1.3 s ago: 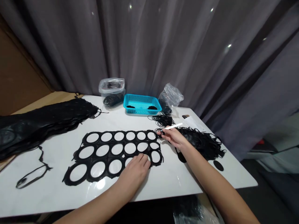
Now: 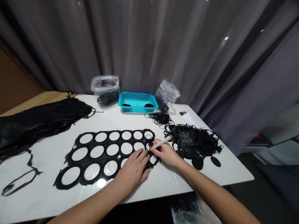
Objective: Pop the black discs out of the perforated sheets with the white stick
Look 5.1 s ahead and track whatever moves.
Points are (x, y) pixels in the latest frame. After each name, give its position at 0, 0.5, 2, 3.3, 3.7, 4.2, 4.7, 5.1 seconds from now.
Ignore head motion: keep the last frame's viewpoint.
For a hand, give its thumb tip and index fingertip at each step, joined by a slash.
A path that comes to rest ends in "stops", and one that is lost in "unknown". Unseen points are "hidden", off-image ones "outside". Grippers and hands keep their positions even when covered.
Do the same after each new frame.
white stick: (162, 142) (159, 148) (171, 142) (172, 159) (172, 164) (178, 139) (160, 155) (156, 166)
bunch of thin black rings: (150, 143) (149, 144) (149, 146) (160, 161) (159, 160) (176, 145) (155, 157) (144, 166)
left hand: (149, 168)/(152, 157) (149, 169)/(152, 157) (150, 146)/(151, 130) (152, 187)/(155, 174) (152, 186)/(155, 172) (151, 186)/(155, 172) (142, 194)/(142, 176) (142, 194)/(141, 176)
right hand: (152, 148)/(156, 151) (151, 151)/(153, 156) (158, 152)/(161, 147) (157, 165)/(162, 167) (157, 166)/(160, 170) (176, 140)/(175, 144) (146, 164)/(153, 163) (144, 171)/(147, 176)

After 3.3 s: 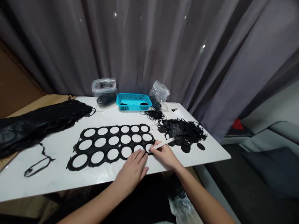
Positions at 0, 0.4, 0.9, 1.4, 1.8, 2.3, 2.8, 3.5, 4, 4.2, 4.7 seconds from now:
white stick: (163, 144) (163, 148) (168, 129) (153, 141) (150, 150) (147, 157) (150, 133) (148, 136) (138, 152) (136, 158) (148, 121)
bunch of thin black rings: (153, 146) (153, 146) (167, 134) (149, 143) (140, 151) (139, 151) (137, 144) (134, 143) (127, 156) (127, 157) (140, 129)
left hand: (147, 168)/(150, 157) (148, 167)/(150, 156) (147, 167)/(150, 156) (139, 173)/(139, 160) (139, 173)/(139, 160) (139, 173)/(139, 160) (137, 154)/(136, 137) (126, 155)/(129, 150) (125, 175)/(127, 163) (125, 175)/(127, 163) (123, 177)/(126, 165)
right hand: (151, 149)/(155, 150) (151, 151)/(154, 154) (167, 130)/(166, 133) (142, 148)/(147, 148) (141, 155)/(143, 158) (144, 153)/(143, 155) (139, 145)/(145, 144) (134, 145)/(141, 146) (127, 158)/(128, 161) (127, 162)/(128, 167) (138, 127)/(142, 128)

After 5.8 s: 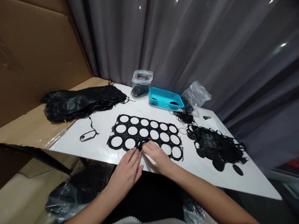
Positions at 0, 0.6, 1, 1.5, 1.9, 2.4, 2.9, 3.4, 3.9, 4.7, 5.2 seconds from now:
white stick: (150, 159) (157, 126) (151, 131) (141, 140) (141, 144) (147, 116) (130, 137) (128, 144) (140, 112) (214, 163) (289, 221)
bunch of thin black rings: (142, 145) (142, 134) (140, 143) (129, 144) (129, 142) (148, 112) (117, 142) (114, 145) (137, 111) (179, 158) (210, 184)
left hand: (142, 164)/(143, 153) (141, 141)/(140, 130) (137, 134)/(139, 126) (127, 164)/(130, 152) (126, 164)/(129, 152) (126, 163)/(130, 153) (119, 164)/(119, 150) (117, 165)/(117, 152) (116, 164)/(117, 153) (182, 151)/(182, 119) (204, 179)/(204, 133)
right hand: (145, 149)/(145, 154) (144, 134)/(150, 135) (142, 140)/(144, 138) (130, 147)/(136, 149) (130, 148)/(135, 151) (146, 119)/(144, 121) (119, 144)/(124, 146) (117, 149)/(123, 152) (137, 115)/(139, 117) (195, 190)/(194, 178) outside/(250, 223)

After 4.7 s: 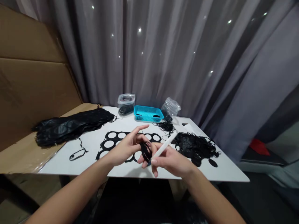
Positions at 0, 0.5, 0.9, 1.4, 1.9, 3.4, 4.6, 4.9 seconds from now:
white stick: (164, 147) (192, 165) (182, 146) (172, 145) (160, 100) (145, 104) (148, 130) (148, 137)
bunch of thin black rings: (146, 151) (161, 161) (157, 156) (153, 149) (154, 106) (139, 112) stops
left hand: (149, 146)/(150, 126) (162, 161)/(163, 133) (161, 170)/(164, 143) (151, 149)/(150, 134) (127, 123)/(127, 124) (124, 124)/(125, 126) (129, 134)/(132, 132) (131, 142)/(135, 135)
right hand: (152, 164)/(155, 161) (183, 180)/(182, 177) (177, 148)/(177, 150) (163, 150)/(165, 149) (152, 107)/(156, 105) (141, 110)/(141, 110) (144, 130)/(144, 132) (143, 135)/(140, 134)

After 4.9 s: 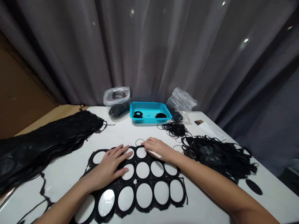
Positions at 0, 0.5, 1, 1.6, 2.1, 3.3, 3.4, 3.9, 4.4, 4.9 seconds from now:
white stick: (154, 153) (164, 130) (171, 129) (174, 180) (169, 177) (149, 103) (147, 105) (169, 118) (178, 146) (178, 146)
thin black ring: (140, 142) (147, 143) (146, 149) (141, 149) (139, 149) (139, 112) (138, 114) hidden hidden hidden
left hand: (128, 169)/(134, 154) (133, 140)/(137, 133) (135, 124)/(156, 136) (128, 126)/(150, 132) (117, 122)/(148, 125) (142, 154)/(144, 142) (141, 154)/(144, 142) (142, 151)/(143, 140) (165, 173)/(167, 155) (165, 172)/(167, 155)
right hand: (147, 151)/(142, 149) (150, 137)/(157, 138) (158, 137)/(163, 137) (151, 166)/(142, 172) (156, 157)/(151, 166) (138, 110)/(141, 110) (136, 113)/(139, 113) (156, 124)/(160, 125) (168, 150)/(169, 151) (168, 150)/(171, 152)

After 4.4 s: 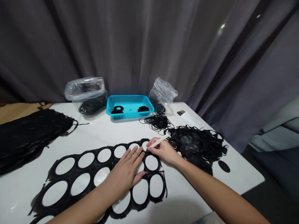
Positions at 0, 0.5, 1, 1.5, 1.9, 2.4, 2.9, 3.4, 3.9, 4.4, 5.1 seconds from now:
white stick: (158, 142) (158, 142) (174, 127) (167, 160) (167, 162) (165, 168) (179, 152) (195, 170) (179, 174) (162, 192) (164, 195)
left hand: (145, 172)/(147, 153) (145, 171)/(147, 153) (144, 170)/(145, 153) (150, 196)/(152, 172) (148, 194)/(152, 173) (147, 194)/(153, 172) outside/(155, 202) outside/(176, 216) outside/(151, 220) outside outside
right hand: (148, 148)/(150, 149) (148, 148)/(151, 149) (167, 126)/(166, 129) (154, 168)/(155, 170) (155, 168)/(155, 170) (154, 171)/(155, 175) (164, 156)/(169, 157) (181, 172)/(186, 175) (161, 184)/(161, 184) (147, 203)/(152, 209) (146, 203)/(150, 206)

